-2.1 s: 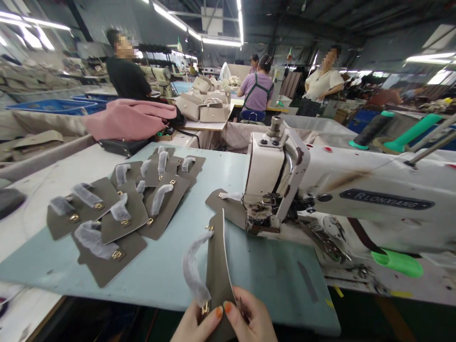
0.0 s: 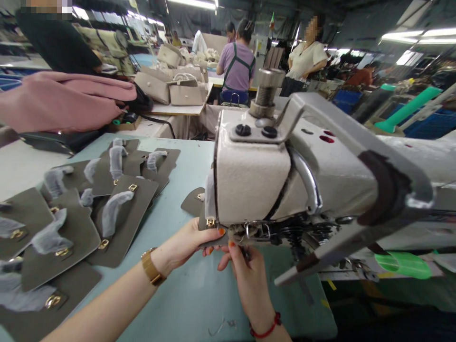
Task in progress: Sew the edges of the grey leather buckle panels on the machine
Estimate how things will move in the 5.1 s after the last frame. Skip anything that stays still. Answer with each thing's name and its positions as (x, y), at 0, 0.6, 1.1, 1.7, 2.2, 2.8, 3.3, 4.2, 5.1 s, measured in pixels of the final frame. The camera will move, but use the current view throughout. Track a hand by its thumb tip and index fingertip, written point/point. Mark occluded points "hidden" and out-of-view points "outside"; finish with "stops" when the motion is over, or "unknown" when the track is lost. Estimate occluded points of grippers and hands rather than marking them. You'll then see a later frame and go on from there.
grey leather panel with wrapped handle and gold buckles: (211, 209) (207, 228) (209, 227) (198, 204) (191, 234) (193, 254) (193, 254) (190, 250) (181, 255)
grey leather panel with wrapped handle and gold buckles: (195, 201) (195, 201) (195, 201) (195, 201) (195, 201) (195, 201) (171, 203) (112, 206) hidden
small dark thread snips: (245, 254) (245, 253) (244, 262) (245, 273) (256, 279) (274, 288) (271, 299) (219, 284) (245, 269)
left hand: (224, 233)/(222, 238) (223, 229)/(221, 235) (224, 228)/(219, 237) (223, 233)/(222, 246) (227, 244)/(236, 252) (241, 304)/(244, 323) unknown
right hand: (231, 239)/(221, 268) (234, 236)/(221, 265) (234, 247)/(223, 277) (232, 257)/(223, 279) (241, 266)/(239, 289) (258, 277)/(258, 289) (262, 295)/(261, 281) (208, 278)/(209, 272) (234, 260)/(234, 282)

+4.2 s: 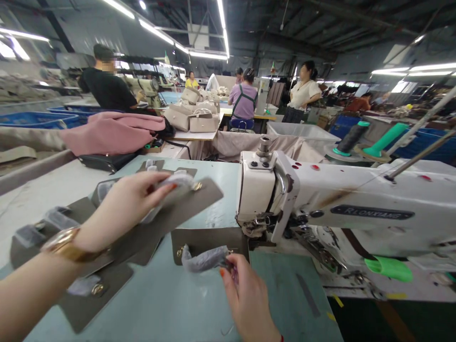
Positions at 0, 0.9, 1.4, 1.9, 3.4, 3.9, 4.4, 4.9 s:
grey leather panel with wrapped handle and gold buckles: (210, 248) (203, 254) (202, 249) (202, 242) (202, 241) (207, 247) (214, 234) (213, 235)
white paper sheet marked with T: hidden hidden hidden hidden hidden (214, 270) (212, 259) (211, 259)
small dark thread snips: (234, 274) (254, 268) (256, 264) (258, 268) (256, 268) (264, 270) (260, 262) (258, 257)
left hand: (176, 188)/(174, 179) (229, 260)/(234, 237) (232, 255)/(235, 233) (232, 248)/(233, 234) (232, 247)/(233, 234) (223, 237)/(211, 251) (235, 229)/(236, 236) (233, 229)/(235, 234)
right hand: (225, 268)/(226, 264) (245, 259)/(245, 280) (246, 252)/(249, 274) (248, 258)/(240, 271) (245, 257)/(246, 283) (251, 260)/(246, 270) (248, 254)/(245, 250) (247, 252)/(244, 243)

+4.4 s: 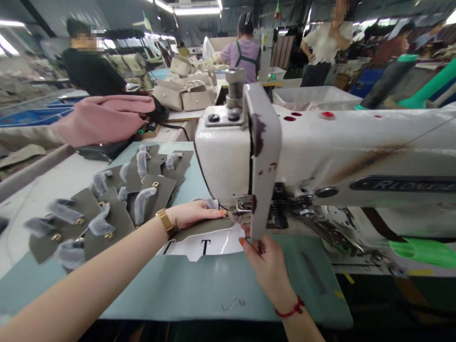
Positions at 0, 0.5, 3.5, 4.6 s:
grey leather panel with wrapped handle and gold buckles: (199, 220) (197, 222) (203, 255) (203, 255)
white paper sheet marked with T: (205, 244) (204, 244) outside outside
small dark thread snips: (257, 246) (254, 242) outside outside
left hand: (226, 214)/(230, 219) (223, 214)/(229, 217) outside unknown
right hand: (244, 239)/(241, 234) (241, 236)/(239, 227) outside outside

